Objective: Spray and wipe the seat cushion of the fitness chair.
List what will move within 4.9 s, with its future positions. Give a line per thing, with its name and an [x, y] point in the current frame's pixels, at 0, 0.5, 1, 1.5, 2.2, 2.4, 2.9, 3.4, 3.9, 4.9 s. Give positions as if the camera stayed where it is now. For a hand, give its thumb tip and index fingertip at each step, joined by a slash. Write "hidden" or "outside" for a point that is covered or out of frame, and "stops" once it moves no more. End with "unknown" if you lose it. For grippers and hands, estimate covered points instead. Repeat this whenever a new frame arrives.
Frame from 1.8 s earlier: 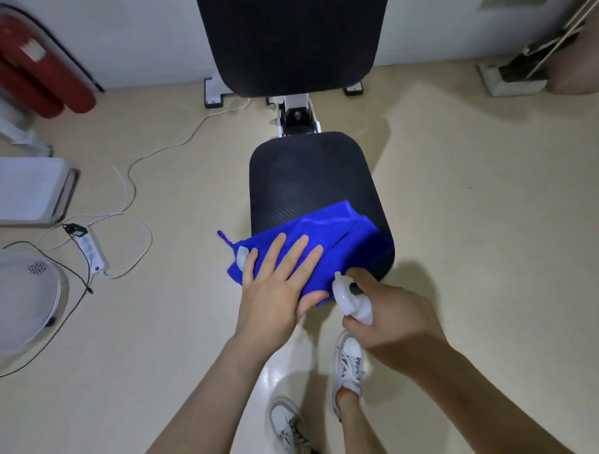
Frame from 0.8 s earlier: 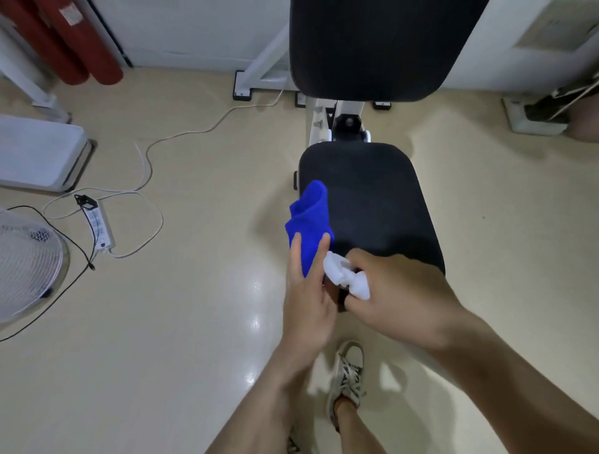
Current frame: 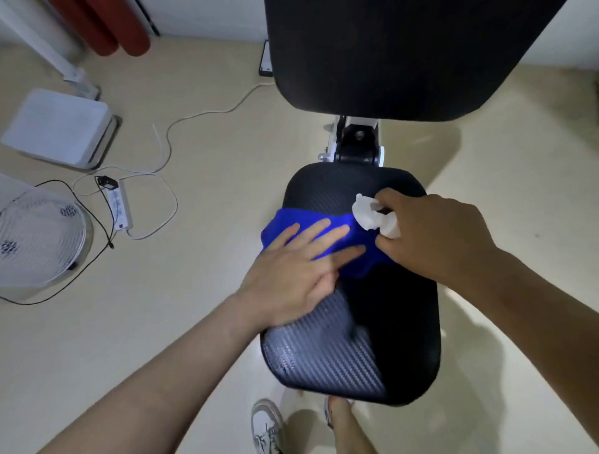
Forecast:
blue cleaning cloth: [318, 239] [349, 182] [378, 253] [333, 328] [318, 329] [306, 289] [318, 178] [348, 183] [405, 283] [288, 389]
white spray bottle: [386, 225] [496, 242] [520, 308] [440, 378] [374, 392] [359, 369] [412, 271] [449, 240] [508, 309] [368, 436]
left hand: [332, 273]/[355, 248] [426, 199]/[437, 171] [444, 300]/[449, 296] [334, 331]/[341, 293] [299, 345]/[288, 304] [283, 291]/[282, 261] [294, 166]/[293, 172] [384, 194]/[384, 163] [454, 370]/[425, 363] [292, 370]/[295, 327]
right hand: [379, 224]/[378, 200] [461, 194]/[465, 175] [490, 252]/[492, 227] [415, 367]/[428, 328] [352, 385]/[362, 337] [341, 367]/[348, 330] [402, 272]/[399, 246] [434, 242]/[433, 216] [484, 270]/[487, 241] [353, 408]/[355, 377]

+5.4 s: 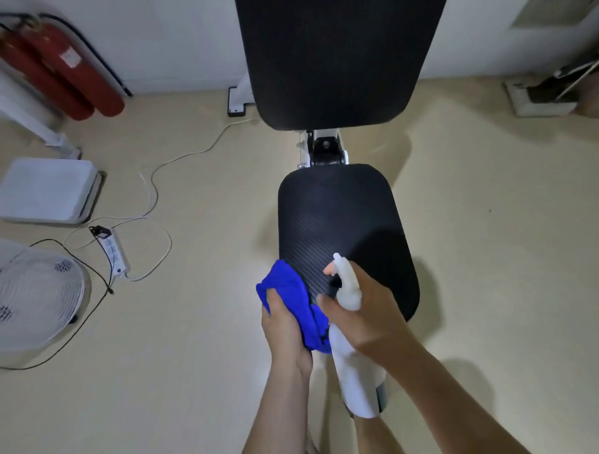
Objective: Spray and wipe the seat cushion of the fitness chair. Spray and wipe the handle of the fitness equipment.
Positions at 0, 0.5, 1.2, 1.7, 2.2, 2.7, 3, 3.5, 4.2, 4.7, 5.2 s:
blue cleaning cloth: [297, 304] [308, 284] outside outside outside outside outside outside outside outside outside
white spray bottle: [354, 344] [366, 271] outside outside outside outside outside outside outside outside outside
left hand: [288, 286]/[295, 290] [291, 274]/[300, 249] outside unknown
right hand: [324, 294]/[329, 282] [317, 217]/[316, 192] outside unknown

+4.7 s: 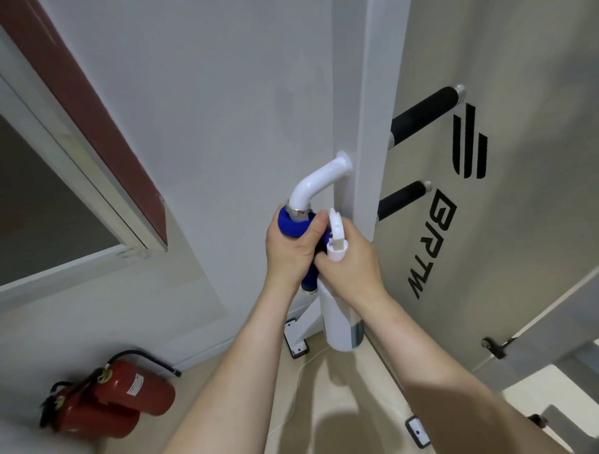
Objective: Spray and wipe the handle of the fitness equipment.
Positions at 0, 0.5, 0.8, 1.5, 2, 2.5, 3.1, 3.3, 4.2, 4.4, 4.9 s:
blue cleaning cloth: [302, 239] [319, 300] [300, 286] [317, 240] [323, 298] [385, 313] [406, 270] [408, 257] [439, 203] [417, 207] [403, 216]
white spray bottle: [339, 292] [374, 313] [371, 314] [364, 348] [393, 312] [444, 314] [461, 297] [458, 303] [465, 283] [462, 269] [473, 269]
left hand: [325, 212]/[310, 217] [325, 278]/[317, 277] [295, 251]/[303, 270] [334, 225]/[325, 228] [328, 279]/[311, 273] [379, 273]/[366, 301] [394, 226]/[396, 255] [396, 208]/[394, 242] [451, 167]/[436, 157] [409, 167]/[397, 158] [423, 208]/[412, 206]
right hand: [322, 252]/[319, 230] [349, 272]/[341, 249] [341, 271]/[333, 247] [343, 302]/[343, 294] [369, 266]/[360, 243] [404, 264]/[405, 261] [431, 241]/[428, 239] [419, 251]/[419, 250] [458, 231]/[458, 226] [453, 214]/[456, 203] [462, 220]/[461, 212]

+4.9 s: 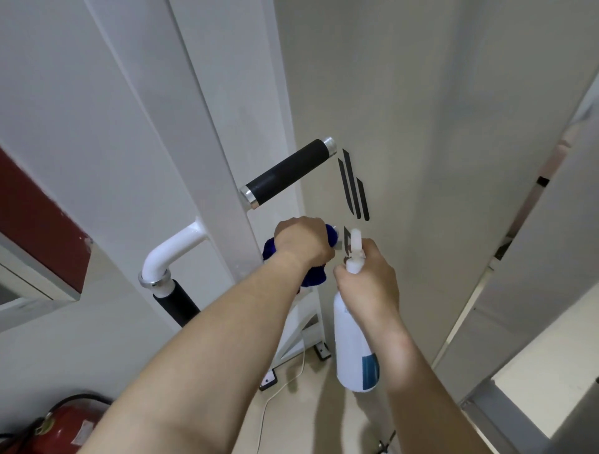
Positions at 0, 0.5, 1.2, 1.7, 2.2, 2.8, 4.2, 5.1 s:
blue cleaning cloth: [304, 257] [299, 263] [294, 264] [269, 261] [326, 254] [298, 262] [243, 159] [310, 140]
white spray bottle: [355, 318] [347, 306] [348, 307] [338, 311] [344, 323] [351, 324] [326, 283] [363, 269]
left hand: [323, 249]/[313, 247] [305, 264]/[306, 254] [318, 253]/[316, 247] [278, 278]/[293, 240] [338, 247]/[329, 234] [272, 294]/[288, 279] [221, 106]/[235, 66] [334, 102]/[311, 110]
right hand: [346, 266]/[345, 257] [333, 260]/[332, 242] [333, 266]/[324, 243] [324, 269]/[313, 237] [333, 278]/[329, 258] [329, 265]/[319, 248] [300, 196]/[297, 196] [345, 197]/[345, 186]

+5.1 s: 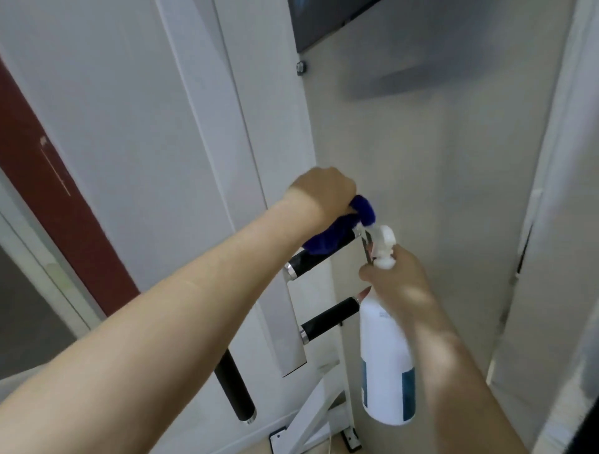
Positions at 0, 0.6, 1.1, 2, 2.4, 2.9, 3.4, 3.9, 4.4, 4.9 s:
blue cleaning cloth: [339, 227] [340, 257] [327, 276] [303, 285] [318, 264] [302, 298] [299, 296] [310, 358] [323, 308] [324, 376]
white spray bottle: [386, 337] [382, 346] [379, 327] [373, 316] [364, 308] [363, 311] [361, 327] [381, 363] [367, 386] [363, 399]
left hand: [357, 201]/[339, 204] [343, 238]/[338, 240] [351, 263]/[335, 262] [298, 244]/[296, 251] [328, 249]/[326, 220] [278, 286]/[287, 290] [280, 272]/[290, 255] [308, 338]/[307, 333] [328, 313]/[328, 285] [318, 351]/[331, 354]
right hand: [368, 272]/[368, 263] [365, 286]/[363, 277] [358, 274]/[357, 257] [351, 268]/[348, 259] [348, 267]/[343, 253] [351, 267]/[348, 258] [334, 279]/[333, 241] [358, 305]/[354, 286] [353, 331]/[351, 309] [341, 350]/[333, 344]

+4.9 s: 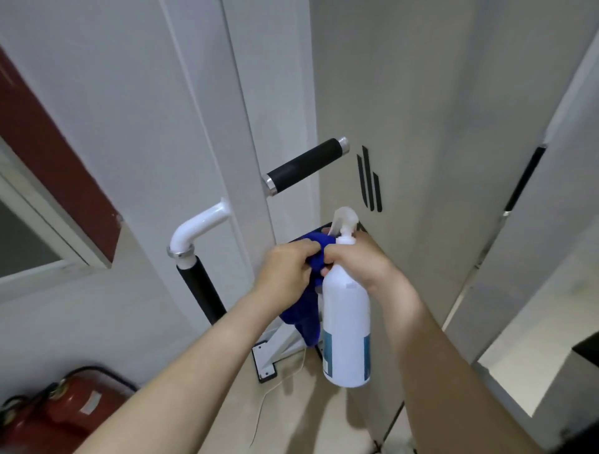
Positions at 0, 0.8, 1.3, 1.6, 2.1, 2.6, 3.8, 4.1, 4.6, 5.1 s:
blue cleaning cloth: [309, 286] outside outside hidden hidden hidden outside outside [538, 213] [537, 196]
white spray bottle: [345, 304] outside hidden hidden hidden hidden outside outside [553, 228] [559, 223]
left hand: [304, 265]/[317, 267] [351, 401]/[364, 396] outside outside unknown
right hand: [328, 262]/[320, 257] outside/[360, 414] outside outside unknown

